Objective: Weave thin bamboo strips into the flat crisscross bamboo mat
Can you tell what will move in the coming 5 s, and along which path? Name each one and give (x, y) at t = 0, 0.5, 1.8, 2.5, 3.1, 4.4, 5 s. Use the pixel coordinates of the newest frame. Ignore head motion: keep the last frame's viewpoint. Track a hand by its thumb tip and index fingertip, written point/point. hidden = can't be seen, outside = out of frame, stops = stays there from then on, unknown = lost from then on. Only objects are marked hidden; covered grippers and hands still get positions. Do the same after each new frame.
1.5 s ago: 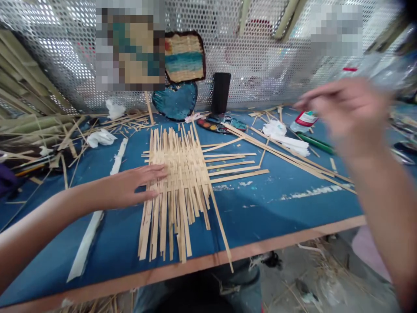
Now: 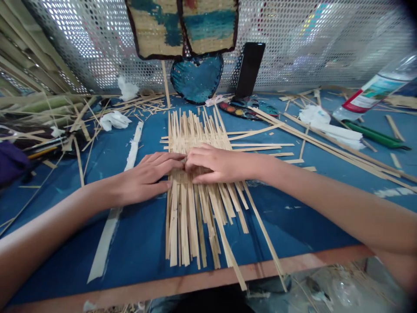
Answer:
woven bamboo mat: (198, 157) (199, 158) (194, 171) (135, 50) (177, 98) (144, 42) (147, 66)
left hand: (172, 180)/(184, 171) (195, 183)/(199, 159) (158, 131)/(161, 138) (111, 115)/(99, 110) (145, 134)/(137, 134) (95, 102)/(95, 108) (87, 98)/(98, 104)
right hand: (193, 183)/(189, 176) (229, 181)/(222, 172) (236, 164)/(230, 165) (277, 114)/(272, 102) outside outside (198, 27)/(193, 24)

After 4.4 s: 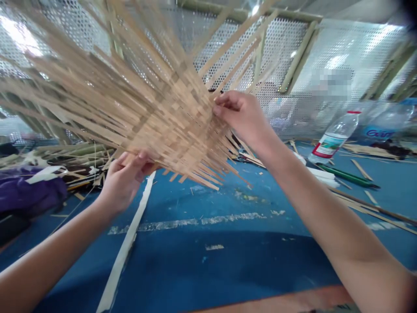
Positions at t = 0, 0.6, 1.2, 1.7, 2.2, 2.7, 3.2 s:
woven bamboo mat: (177, 123) (176, 133) (176, 119) (158, 114) (158, 111) (173, 107) (158, 129)
left hand: (151, 154)/(147, 157) (148, 153)/(146, 154) (163, 162)/(165, 158) (151, 154)/(146, 156) (147, 153)/(141, 157) (148, 157)/(161, 155) (167, 169)/(168, 166)
right hand: (210, 107)/(210, 107) (206, 119)/(204, 117) (214, 105)/(212, 103) (215, 109)/(207, 95) unknown

